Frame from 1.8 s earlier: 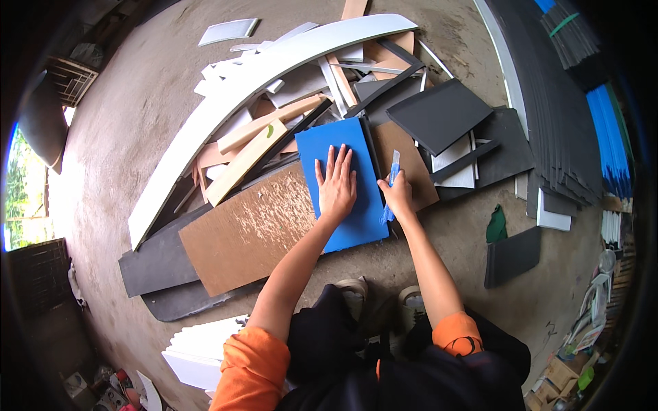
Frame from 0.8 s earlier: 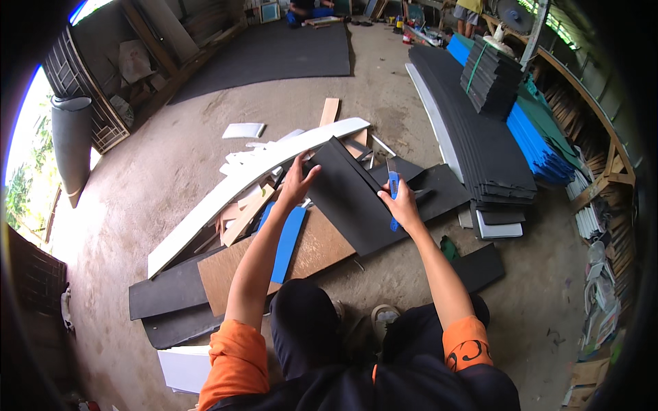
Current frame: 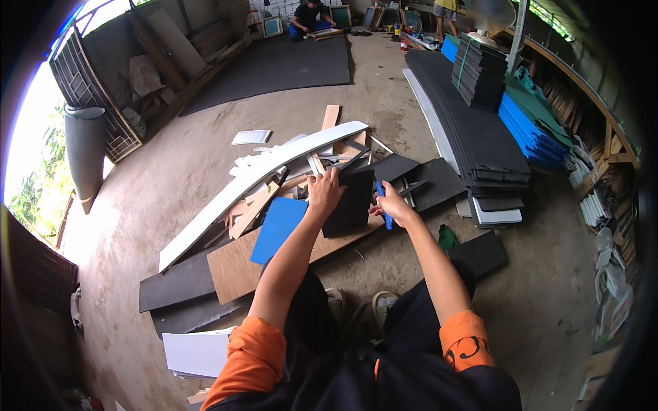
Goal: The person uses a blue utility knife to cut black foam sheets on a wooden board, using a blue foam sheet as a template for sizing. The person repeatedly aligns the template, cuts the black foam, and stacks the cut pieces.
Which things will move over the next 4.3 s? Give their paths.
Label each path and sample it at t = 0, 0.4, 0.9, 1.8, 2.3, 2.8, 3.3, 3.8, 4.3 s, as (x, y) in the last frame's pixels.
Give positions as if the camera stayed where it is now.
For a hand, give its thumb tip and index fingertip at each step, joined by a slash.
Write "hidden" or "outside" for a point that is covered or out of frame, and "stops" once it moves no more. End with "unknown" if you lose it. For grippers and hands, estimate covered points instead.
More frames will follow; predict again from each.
blue utility knife: (383, 200) (380, 184) (374, 185) (371, 189) (371, 197) (370, 210) (369, 221) (368, 231) (365, 243)
black foam sheet: (347, 204) (342, 202) (339, 202) (339, 203) (338, 203) (336, 205) (337, 201) (337, 199) (333, 196)
left hand: (345, 189)/(335, 172) (359, 180)/(355, 168) (361, 178)/(361, 169) (359, 183)/(357, 178) (358, 184)/(355, 178) (354, 187)/(356, 180) (369, 190)/(362, 177) stops
right hand: (379, 200)/(383, 182) (380, 186)/(384, 189) (374, 185)/(378, 194) (369, 190)/(376, 198) (368, 193)/(372, 203) (366, 202)/(368, 208) (367, 204)/(371, 211) (366, 230)/(370, 239) (363, 240)/(368, 246)

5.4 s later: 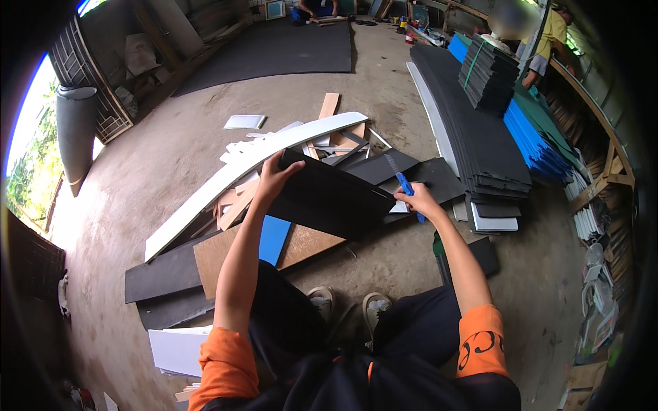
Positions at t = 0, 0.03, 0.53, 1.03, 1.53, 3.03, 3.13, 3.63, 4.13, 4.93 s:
blue utility knife: (406, 186) (406, 187) (406, 191) (349, 205) (349, 220) (349, 220) (349, 220) (349, 220) (351, 217) (429, 216)
black foam sheet: (331, 197) (331, 198) (303, 201) (267, 160) (313, 159) (467, 262) stops
black foam sheet: (380, 167) (380, 167) (380, 167) (380, 167) (380, 167) (380, 167) (380, 167) (380, 167) (380, 167) (358, 167)
narrow black foam strip: hidden hidden (359, 162) (331, 188) (356, 175) stops
left hand: (304, 161)/(294, 158) (302, 162)/(293, 159) (271, 170)/(258, 161) (249, 185)/(239, 188) (287, 176)/(283, 175) (432, 261)/(434, 253) (428, 261)/(431, 252) (321, 229)/(322, 226) (292, 232)/(292, 227) (323, 199)/(310, 190)
right hand: (395, 196)/(398, 196) (394, 197)/(396, 196) (392, 198)/(397, 200) (345, 214)/(352, 211) (367, 176)/(368, 185) (457, 285)/(471, 285) (457, 282)/(473, 281) (381, 231)/(382, 225) (358, 228)/(361, 215) (422, 223)/(422, 220)

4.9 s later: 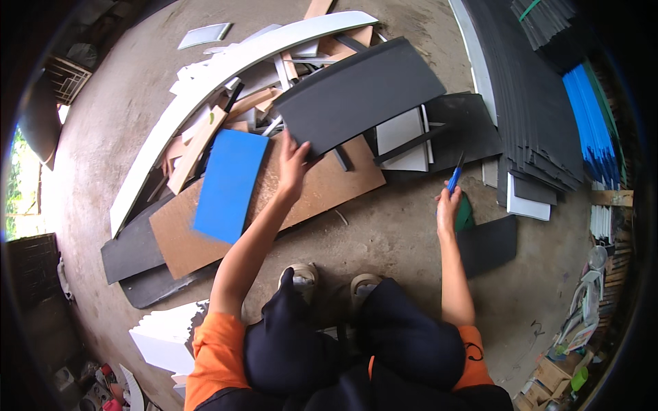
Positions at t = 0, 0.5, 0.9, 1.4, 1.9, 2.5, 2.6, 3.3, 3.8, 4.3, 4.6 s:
blue foam template sheet: (230, 185) (230, 185) (230, 185) (224, 179) (211, 181) (279, 155) (285, 153) (309, 170) stops
blue utility knife: (453, 180) (419, 163) (372, 167) (322, 167) (322, 168) (358, 167) (365, 166) (382, 152) stops
black foam sheet: (358, 98) (275, 174) (312, 169) (310, 169) (307, 170) (314, 193) (314, 193) (308, 167) stops
left hand: (298, 146)/(281, 129) (220, 208)/(204, 189) (259, 202)/(242, 186) (230, 198)/(195, 179) (205, 181)/(183, 177) (289, 177)/(282, 172) (292, 177)/(284, 174) (263, 201)/(256, 189) (258, 199)/(250, 186) stops
right hand: (442, 186)/(442, 180) (410, 176)/(410, 170) (366, 182)/(380, 167) (327, 186)/(334, 160) (328, 185)/(335, 160) (345, 166)/(354, 165) (348, 171)/(361, 166) (371, 169)/(383, 164) (366, 171)/(378, 162) stops

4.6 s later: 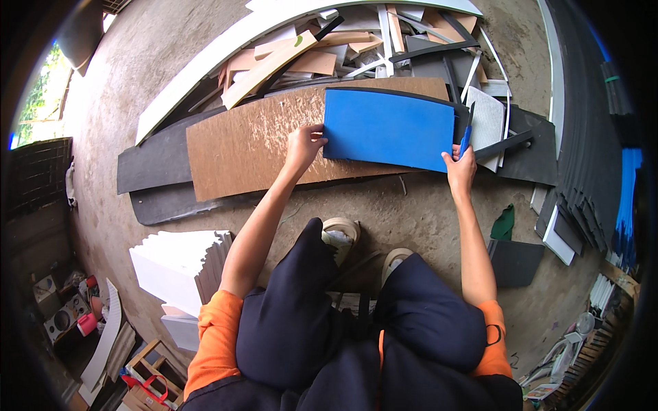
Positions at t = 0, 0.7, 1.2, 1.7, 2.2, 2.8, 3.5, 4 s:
blue foam template sheet: (389, 127) (388, 129) (370, 123) (368, 123) (368, 122) (368, 121) (372, 122) (374, 122)
blue utility knife: (466, 138) (468, 137) (453, 123) stops
black foam sheet: (391, 125) (396, 127) (379, 120) (445, 116) stops
left hand: (325, 140)/(322, 125) (323, 141)/(320, 128) (306, 139)/(297, 122) (309, 160)/(308, 131) (310, 159)/(308, 132) (310, 160)/(309, 132) (317, 120)/(308, 111) (372, 135)/(370, 96)
right hand: (443, 153)/(456, 148) (457, 150)/(470, 144) (444, 137)/(460, 125) (424, 156)/(435, 130) (423, 160)/(437, 128) (422, 157)/(434, 127) (429, 149)/(437, 130) (447, 132)/(460, 122)

